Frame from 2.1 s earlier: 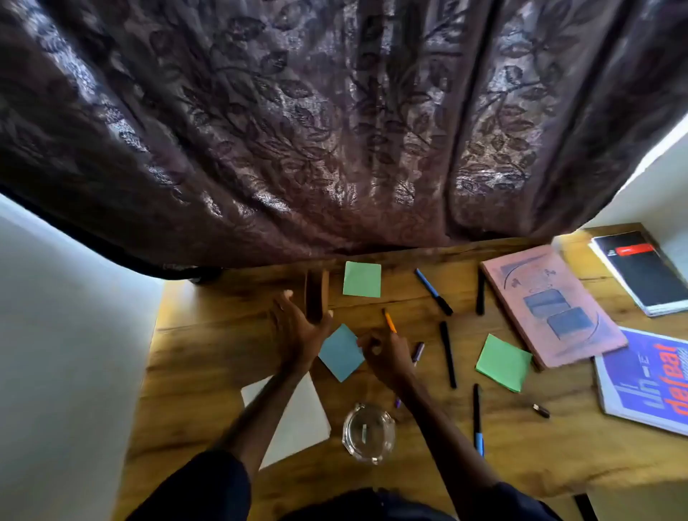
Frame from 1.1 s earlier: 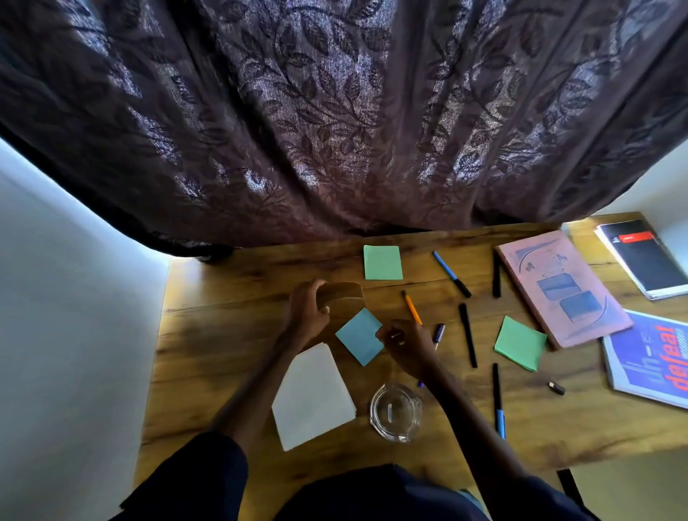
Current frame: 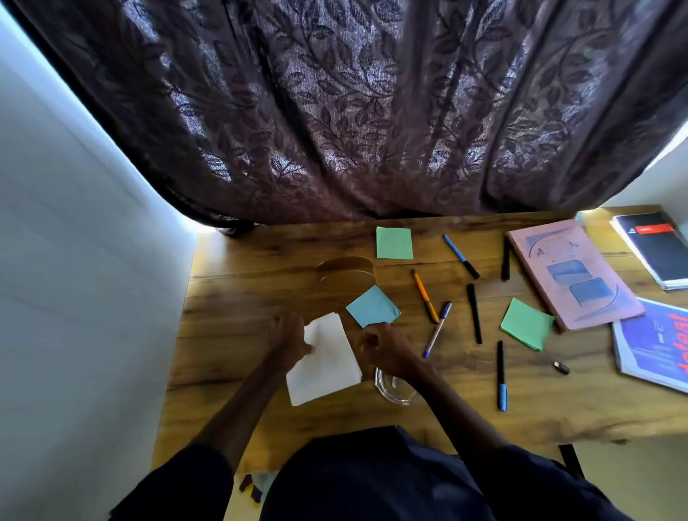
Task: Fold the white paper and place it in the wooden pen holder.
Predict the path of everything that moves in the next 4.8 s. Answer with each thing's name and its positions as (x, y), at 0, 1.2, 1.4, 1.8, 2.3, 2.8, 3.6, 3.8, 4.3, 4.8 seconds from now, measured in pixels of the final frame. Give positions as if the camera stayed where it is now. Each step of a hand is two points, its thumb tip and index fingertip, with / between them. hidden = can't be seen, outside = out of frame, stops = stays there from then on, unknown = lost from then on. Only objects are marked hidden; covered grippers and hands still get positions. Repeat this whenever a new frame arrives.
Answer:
white paper napkin: (325, 360) (354, 324) (352, 338) (358, 322) (364, 307) (384, 307) (385, 288) (388, 284) (378, 294) (378, 297)
left hand: (316, 345)/(302, 323) (331, 300)/(330, 293) (335, 305)/(334, 299) (335, 314)/(332, 313) (328, 313)/(327, 309) (336, 305)/(338, 306) (352, 301)/(347, 297) (353, 297)/(348, 293) (378, 292)/(370, 285) (370, 291)/(372, 289)
right hand: (366, 347)/(361, 349) (372, 318)/(376, 306) (377, 302)/(373, 296) (394, 293)/(392, 290) (409, 294)/(411, 289) (415, 293)/(416, 290) (431, 263)/(431, 257) (440, 263)/(439, 260) (387, 284)/(389, 278) (380, 287)/(381, 282)

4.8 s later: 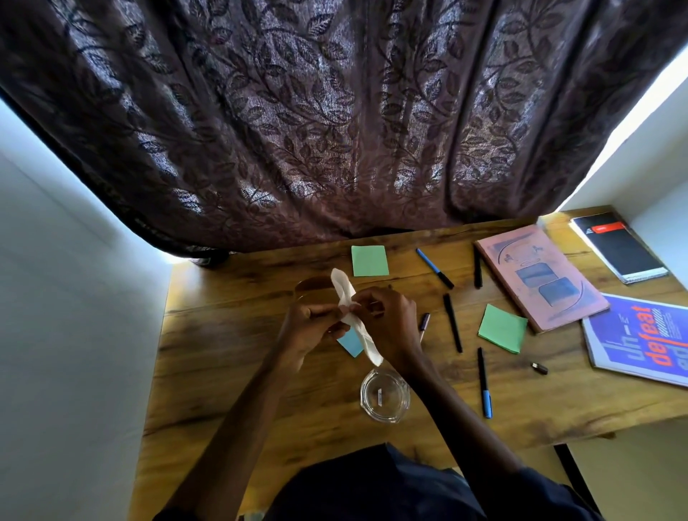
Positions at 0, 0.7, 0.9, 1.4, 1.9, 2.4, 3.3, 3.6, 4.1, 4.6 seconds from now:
white paper napkin: (354, 316) (353, 317) (349, 319) (344, 309) (314, 273) (314, 278) (317, 285) (317, 283) (319, 281) (309, 288)
left hand: (344, 311)/(347, 308) (341, 307)/(346, 312) (328, 295)/(338, 307) (314, 295)/(305, 286) (307, 307)/(276, 280) (315, 291)/(304, 264) (302, 293)/(296, 272) (306, 293)/(299, 270) (308, 288)/(295, 278) (324, 311)/(296, 297)
right hand: (354, 306)/(355, 300) (344, 314)/(346, 303) (342, 325)/(347, 309) (357, 293)/(353, 288) (328, 259)/(325, 254) (328, 269)/(326, 264) (332, 278)/(330, 275) (330, 279)/(328, 268) (336, 294)/(338, 272) (324, 294)/(326, 303)

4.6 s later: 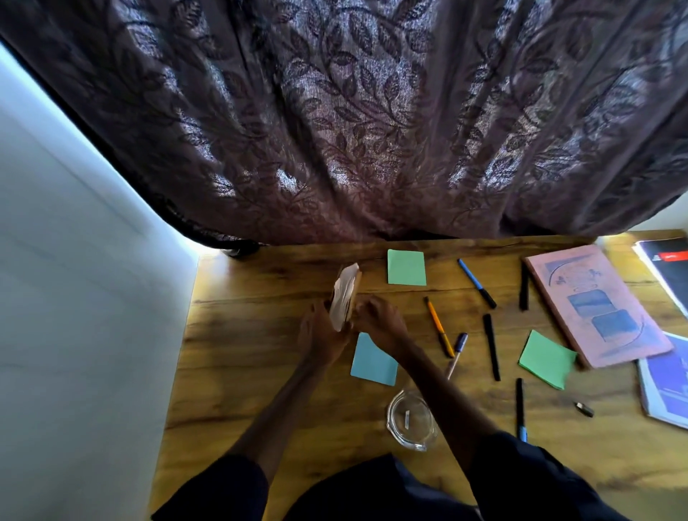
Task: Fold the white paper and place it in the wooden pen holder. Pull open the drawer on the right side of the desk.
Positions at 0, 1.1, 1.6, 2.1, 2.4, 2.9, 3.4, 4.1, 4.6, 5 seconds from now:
wooden holder: (350, 299) (221, 293) (225, 298) stops
white paper napkin: (343, 295) (211, 294) (211, 308) stops
left hand: (357, 323)/(328, 303) (229, 318)/(195, 317) (271, 326)/(226, 303) (362, 363)/(346, 329) (396, 386)/(395, 360) (501, 419)/(508, 404) (653, 520)/outside (593, 493)/(603, 487) (570, 480)/(583, 469) (581, 504)/(596, 499)
right hand: (360, 306)/(360, 314) (301, 305)/(298, 304) (323, 322)/(319, 320) (406, 371)/(401, 373) (439, 404)/(432, 400) (539, 455)/(529, 449) outside outside/(665, 495) outside/(653, 453) outside/(652, 486)

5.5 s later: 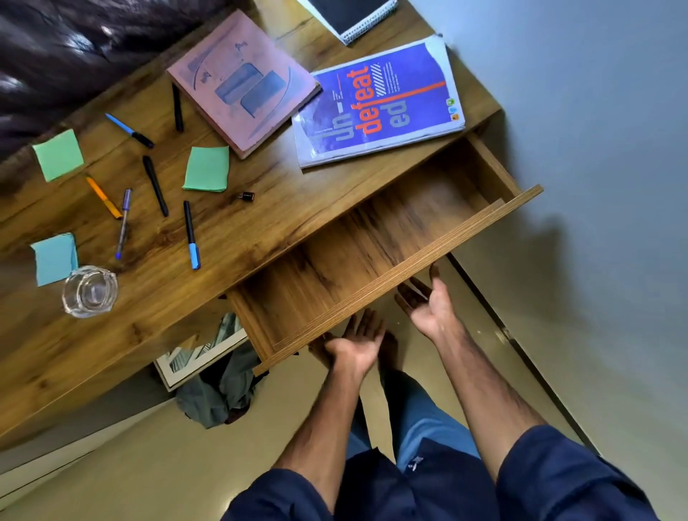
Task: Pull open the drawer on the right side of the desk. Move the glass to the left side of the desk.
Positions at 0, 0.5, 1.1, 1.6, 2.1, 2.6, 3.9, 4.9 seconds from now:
wooden desk drawer: (382, 252) (384, 244) (389, 265) (399, 296) (409, 290) (436, 289) stops
small black and silver cap: (246, 197) (246, 197) (246, 197) (246, 197) (246, 197) (246, 197) (239, 194) (278, 293)
left hand: (334, 323)/(359, 311) (351, 308)/(351, 301) (363, 382)/(364, 375) (372, 460)/(374, 452) (374, 481)/(373, 471) (280, 407)/(295, 395) (185, 230)/(194, 215) (224, 265)/(232, 259)
right hand: (427, 265)/(406, 275) (352, 284)/(356, 282) (398, 351)/(406, 351) (423, 419)/(434, 414) (414, 445)/(430, 434) (311, 397)/(323, 381) (225, 202)/(237, 186) (264, 299)/(270, 294)

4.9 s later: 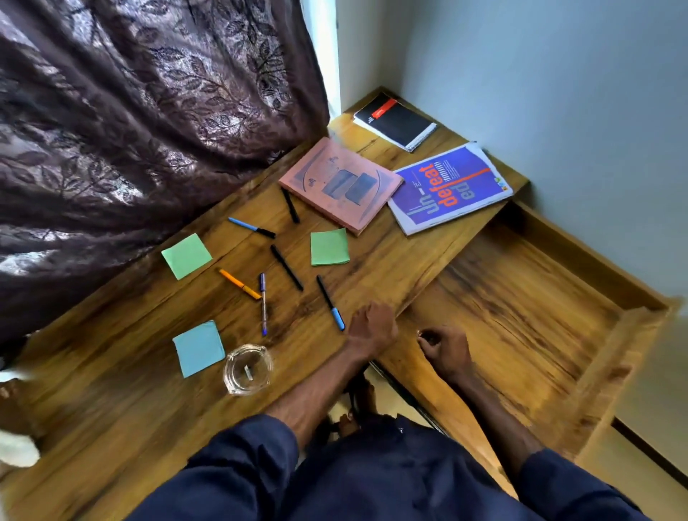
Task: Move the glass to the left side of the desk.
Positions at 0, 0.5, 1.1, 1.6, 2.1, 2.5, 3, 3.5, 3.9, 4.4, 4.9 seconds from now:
small black and silver cap: (424, 335) (411, 363) (396, 351) stops
round clear glass dish: (248, 370) (248, 370) (248, 370) (248, 370) (248, 370) (248, 370) (248, 370) (215, 378) (140, 382) (91, 452) (77, 468)
left hand: (389, 316)/(386, 313) (393, 375)/(391, 361) (398, 369)/(393, 351) (398, 371)/(394, 354) (354, 373)/(356, 363) (232, 405)/(231, 394) (225, 384)/(218, 381) (196, 385)/(201, 390) (130, 413)/(134, 415) (57, 491)/(70, 492) (33, 499)/(32, 507)
right hand: (421, 340)/(421, 336) (414, 365)/(415, 361) (400, 354)/(402, 349) (402, 354)/(405, 347) (356, 349)/(355, 345) (260, 376)/(261, 372) (250, 363)/(256, 362) (197, 375)/(199, 366) (145, 374)/(155, 387) (89, 433)/(105, 426) (111, 421)/(116, 419)

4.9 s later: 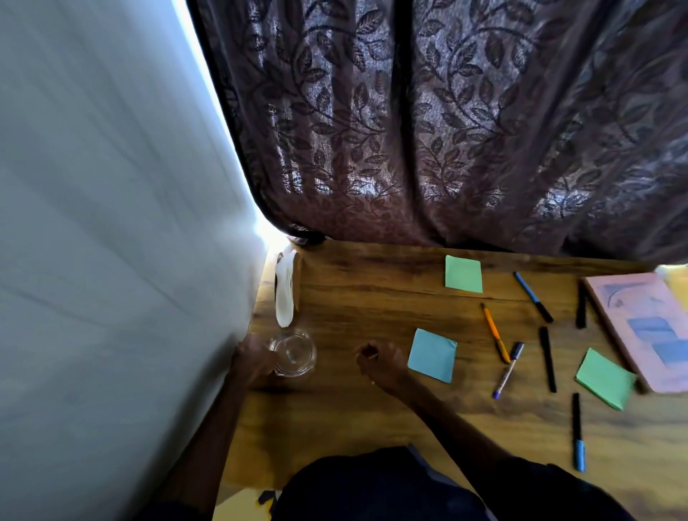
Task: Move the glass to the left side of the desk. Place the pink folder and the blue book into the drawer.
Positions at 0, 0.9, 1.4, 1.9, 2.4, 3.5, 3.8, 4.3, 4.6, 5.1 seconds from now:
pink folder: (645, 331) (645, 331) (645, 331) (645, 331) (645, 331) (645, 331) (646, 330) (649, 330) outside outside
left hand: (277, 353)/(266, 354) (305, 338)/(297, 336) (407, 393)/(402, 392) (524, 488)/(511, 473) outside (681, 372)/(676, 365) (654, 348)/(655, 341) (669, 341)/(668, 337) (670, 327)/(657, 300) outside
right hand: (359, 353)/(357, 354) (375, 352)/(374, 352) (449, 416)/(444, 419) outside outside outside outside outside outside outside

